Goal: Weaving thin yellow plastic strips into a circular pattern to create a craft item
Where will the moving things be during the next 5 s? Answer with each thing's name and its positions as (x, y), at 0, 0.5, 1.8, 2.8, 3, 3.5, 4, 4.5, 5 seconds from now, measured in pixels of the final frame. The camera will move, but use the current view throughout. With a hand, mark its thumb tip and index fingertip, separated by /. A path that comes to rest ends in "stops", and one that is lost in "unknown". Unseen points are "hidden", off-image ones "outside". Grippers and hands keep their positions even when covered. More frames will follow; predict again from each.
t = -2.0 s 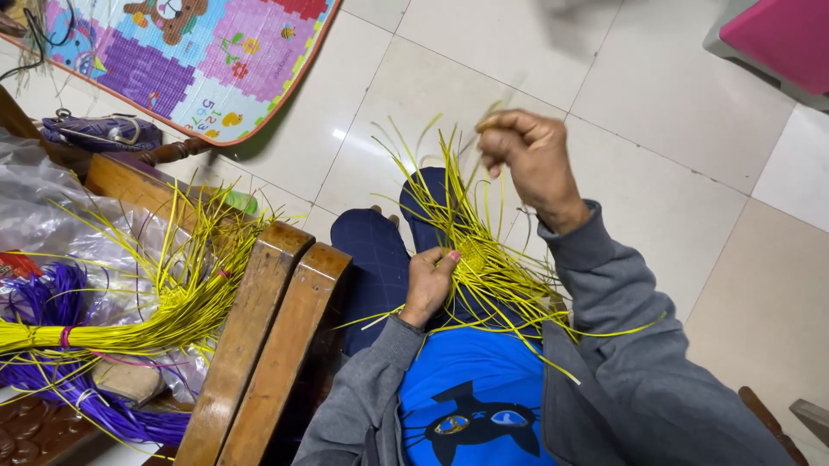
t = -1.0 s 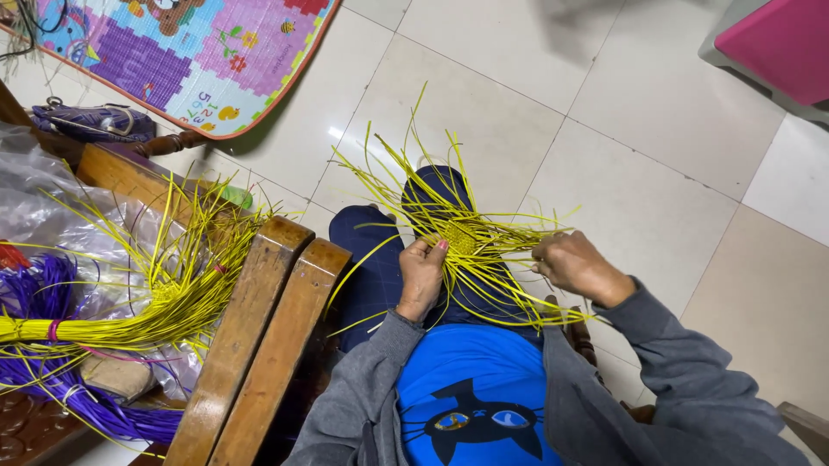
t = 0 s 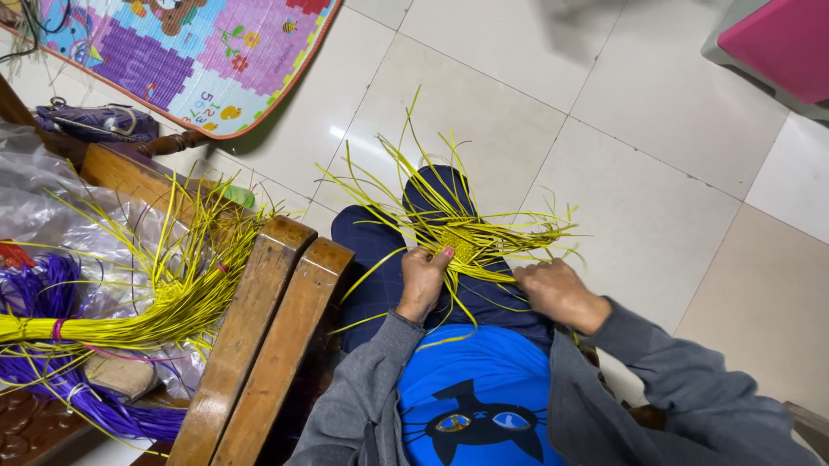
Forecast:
yellow woven piece with loose strands: (457, 247) (455, 245) (464, 237) (470, 254) (477, 249) (481, 247) (463, 249) (443, 245) (459, 247)
left hand: (447, 253)/(447, 254) (449, 255)/(448, 251) (454, 263)/(460, 261) (454, 245)/(458, 256) (452, 258)/(461, 263) (404, 317)/(405, 323) (307, 377)/(300, 366) (180, 321)/(171, 313) (216, 304)/(211, 292)
right hand: (530, 285)/(525, 284) (462, 244)/(450, 234) (439, 250)/(449, 225) (458, 266)/(459, 244) (458, 256)/(456, 247) (454, 253)/(452, 249) (468, 288)/(423, 261) (445, 298)/(405, 276) (287, 215)/(269, 200)

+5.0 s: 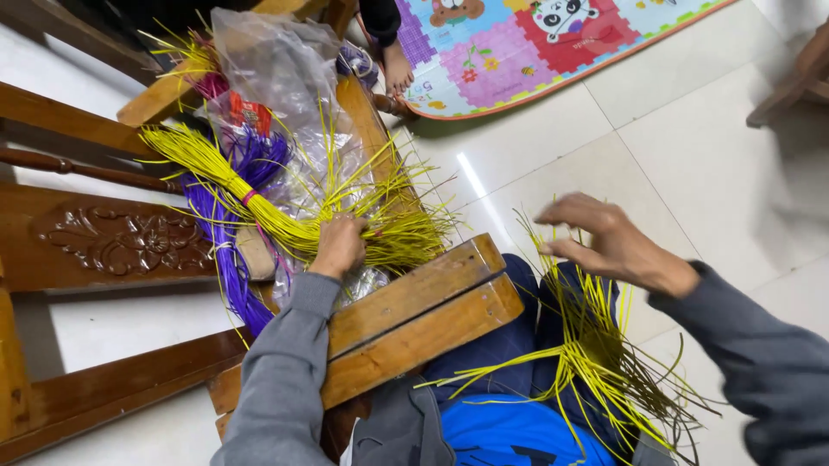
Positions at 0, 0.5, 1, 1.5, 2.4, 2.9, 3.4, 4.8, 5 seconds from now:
single yellow plastic strip: hidden hidden hidden (503, 190) (764, 328) (650, 376) (677, 373) (656, 367) (711, 339)
left hand: (361, 244)/(364, 232) (358, 243)/(365, 230) (360, 242)/(367, 226) (355, 230)/(360, 228) (566, 236)/(571, 235) (639, 387)/(652, 384) (584, 425)/(592, 430) (540, 419)/(552, 434) (520, 399)/(525, 413)
right hand: (542, 248)/(535, 225) (427, 223)/(422, 219) (423, 222)/(417, 224) (573, 174)/(565, 183) outside (659, 396)/(667, 380) (744, 341)/(743, 340) (771, 312)/(765, 300) (819, 319)/(807, 323)

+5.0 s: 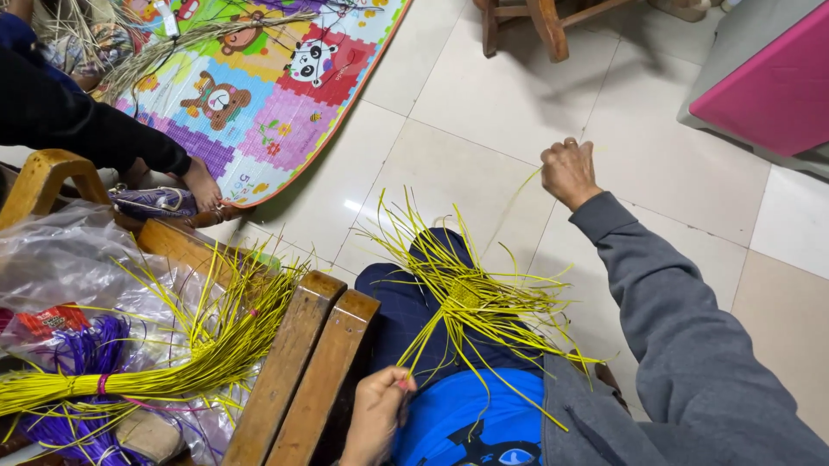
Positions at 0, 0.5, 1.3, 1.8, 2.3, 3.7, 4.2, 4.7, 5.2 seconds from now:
single yellow plastic strip: (497, 230) (444, 336) (402, 128) (359, 256) (421, 267) hidden hidden hidden hidden
left hand: (406, 384)/(415, 392) (429, 367)/(444, 359) (389, 314)/(389, 314) (427, 272)/(431, 272) (351, 282)/(370, 286) (449, 294)/(444, 297) (455, 289)/(455, 299) (458, 291)/(460, 292) (453, 290)/(455, 289)
right hand: (555, 162)/(553, 170) (451, 312)/(440, 309) (493, 186)/(488, 183) (432, 271)/(431, 269) (477, 253)/(475, 253) (475, 296)/(471, 295) (473, 300)/(464, 277) (472, 301)/(461, 282) (471, 303)/(461, 272)

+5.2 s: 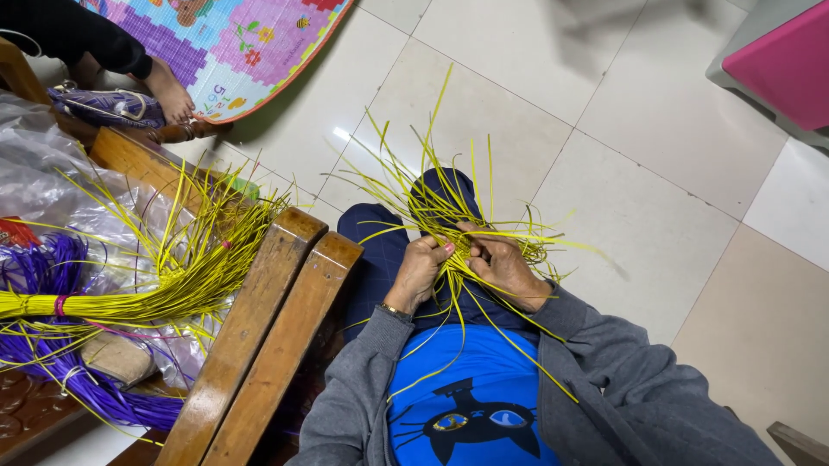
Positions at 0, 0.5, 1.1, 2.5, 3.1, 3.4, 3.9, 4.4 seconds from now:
right hand: (466, 261)/(460, 227) (471, 262)/(465, 228) (472, 262)/(466, 229) (465, 250)/(466, 230) (467, 249)/(466, 232) (478, 229)/(470, 221) (468, 233)/(469, 230) (478, 247)/(483, 246)

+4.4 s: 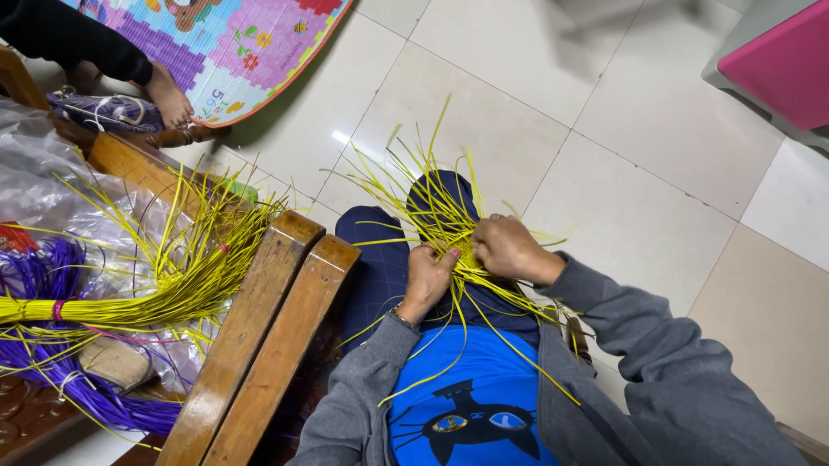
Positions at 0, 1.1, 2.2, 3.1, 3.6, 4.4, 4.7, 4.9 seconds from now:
right hand: (477, 248)/(481, 247) (462, 234)/(467, 239) (453, 247)/(452, 243) (458, 246)/(443, 229) (457, 247)/(457, 226) (457, 241)/(454, 232) (465, 236)/(461, 229) (470, 235)/(463, 226)

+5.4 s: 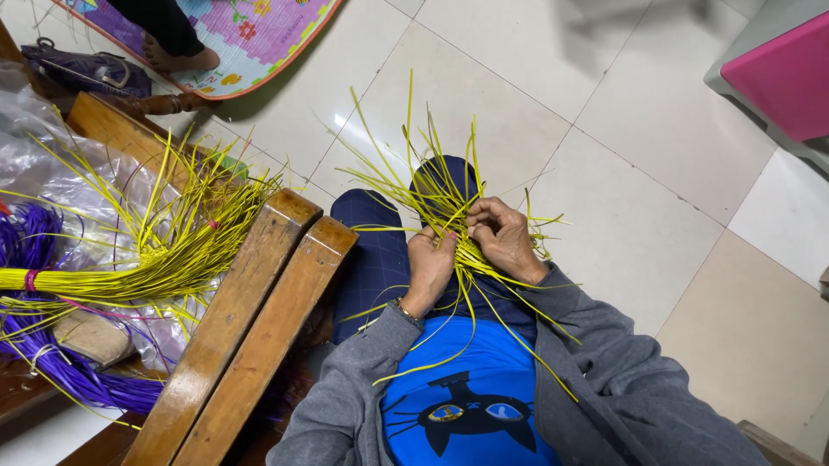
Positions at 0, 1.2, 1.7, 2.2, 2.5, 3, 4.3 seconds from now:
left hand: (450, 235)/(455, 234) (452, 236)/(451, 234) (452, 245)/(454, 239) (461, 242)/(466, 233) (459, 238)/(466, 218) (476, 247)/(452, 229) (443, 254)/(451, 260)
right hand: (473, 227)/(470, 214) (462, 237)/(465, 220) (462, 237)/(458, 233) (459, 246)/(459, 230) (461, 247)/(462, 244) (453, 310)/(444, 306) (460, 250)/(441, 234)

